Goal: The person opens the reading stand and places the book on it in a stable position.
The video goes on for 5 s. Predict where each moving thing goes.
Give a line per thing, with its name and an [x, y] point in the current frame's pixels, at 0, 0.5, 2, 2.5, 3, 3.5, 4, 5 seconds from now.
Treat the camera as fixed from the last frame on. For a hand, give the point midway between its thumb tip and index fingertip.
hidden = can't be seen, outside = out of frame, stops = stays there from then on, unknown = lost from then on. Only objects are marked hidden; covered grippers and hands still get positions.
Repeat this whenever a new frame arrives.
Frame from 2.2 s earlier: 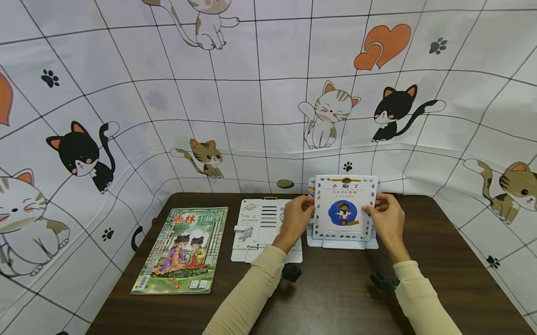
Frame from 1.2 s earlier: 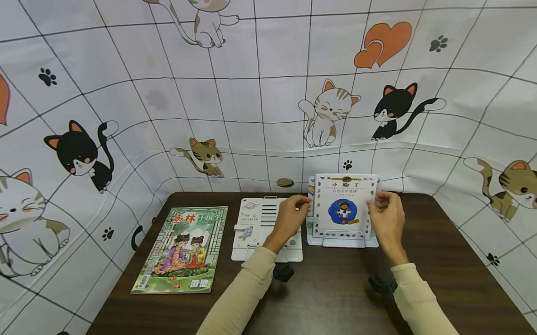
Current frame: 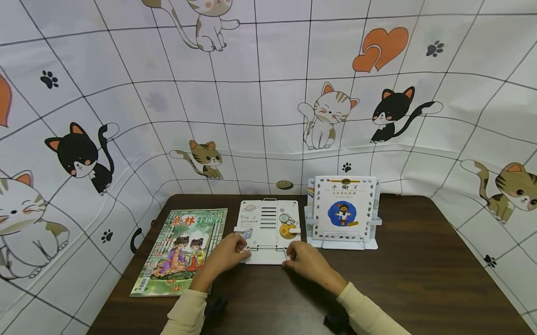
white folding reading stand with space cartoons: [268, 229] [267, 229] [263, 229] [262, 228] [262, 228] [261, 228] [260, 225] [258, 219]
left hand: [246, 249] [245, 260] [237, 259] [226, 228] [232, 220] [231, 219] [228, 216] [228, 209]
right hand: [282, 259] [282, 260] [276, 260] [282, 230] [284, 225] [282, 225] [282, 223] [286, 215]

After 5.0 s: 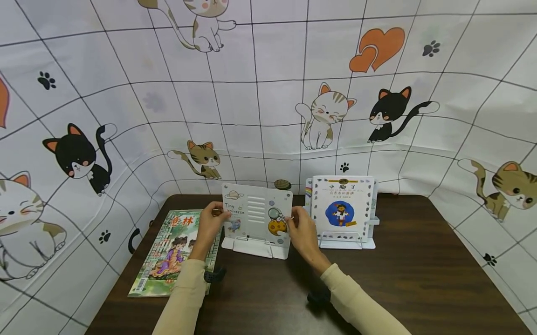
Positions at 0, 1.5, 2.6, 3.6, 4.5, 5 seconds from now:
white folding reading stand with space cartoons: [256, 219] [246, 228] [242, 220] [244, 214] [254, 217] [262, 213]
left hand: [226, 209] [239, 189] [237, 211] [216, 207] [219, 198] [230, 191]
right hand: [284, 215] [244, 244] [234, 232] [262, 195] [278, 185] [288, 190]

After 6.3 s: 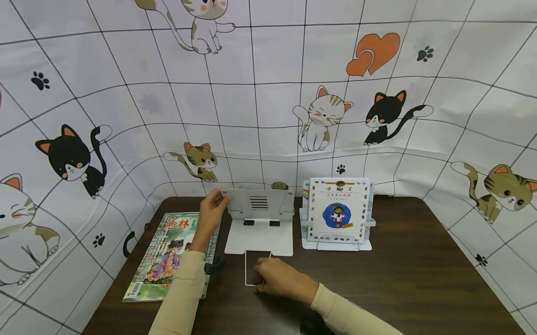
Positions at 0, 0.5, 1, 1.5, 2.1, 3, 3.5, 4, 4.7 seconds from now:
white folding reading stand with space cartoons: [260, 215] [261, 215] [261, 215] [261, 216] [261, 219] [261, 221] [261, 221] [257, 221] [257, 227]
left hand: [228, 194] [229, 195] [229, 196] [229, 197] [228, 204] [228, 207] [227, 209] [222, 216] [242, 237]
right hand: [256, 282] [261, 283] [259, 242] [267, 239] [268, 239] [275, 229] [287, 201] [283, 197] [274, 181]

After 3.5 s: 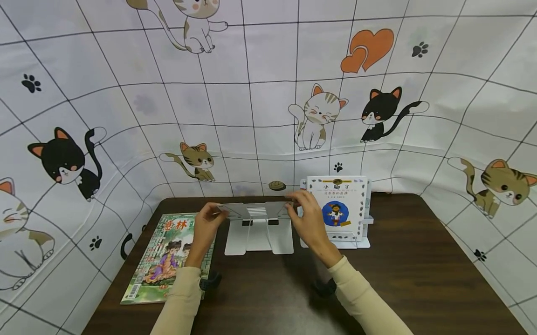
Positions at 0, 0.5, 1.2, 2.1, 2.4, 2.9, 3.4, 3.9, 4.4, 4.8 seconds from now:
left hand: [224, 209] [219, 216] [240, 237] [253, 237] [245, 216] [247, 188] [255, 185] [250, 188] [234, 190] [227, 193]
right hand: [284, 200] [280, 196] [271, 181] [260, 179] [265, 187] [267, 221] [256, 241] [263, 239] [277, 224] [281, 205]

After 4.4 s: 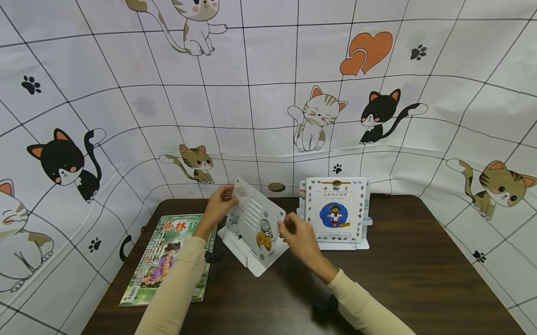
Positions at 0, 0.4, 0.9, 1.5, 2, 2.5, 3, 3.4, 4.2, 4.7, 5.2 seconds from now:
white folding reading stand with space cartoons: [253, 226] [254, 218] [254, 215] stops
green illustrated magazine: [171, 258] [171, 258] [171, 258] [171, 258] [171, 258] [171, 258] [171, 258] [177, 256] [178, 253] [177, 250] [170, 247]
left hand: [234, 192] [226, 195] [224, 199] [225, 199] [226, 198] [206, 205] [172, 221] [154, 237] [151, 235] [149, 230] [140, 225]
right hand: [276, 225] [281, 206] [281, 195] [282, 196] [283, 195] [263, 214] [218, 253] [208, 256] [206, 259] [209, 256] [206, 251]

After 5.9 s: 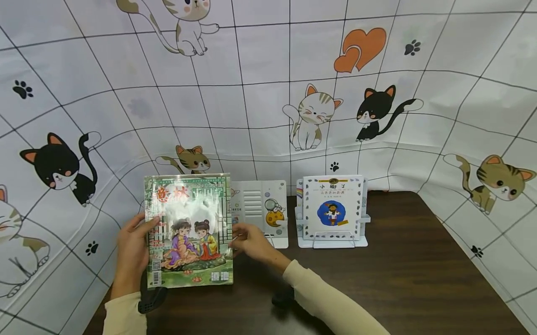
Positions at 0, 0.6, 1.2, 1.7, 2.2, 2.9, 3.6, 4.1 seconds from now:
green illustrated magazine: [189, 231] [214, 206] [235, 184] [245, 178] [244, 179] [248, 183] [248, 191] [249, 197]
left hand: [153, 212] [183, 209] [203, 191] [213, 187] [215, 185] [219, 187] [221, 200] [217, 201]
right hand: [226, 236] [252, 211] [272, 190] [279, 185] [280, 186] [282, 190] [281, 198] [280, 203]

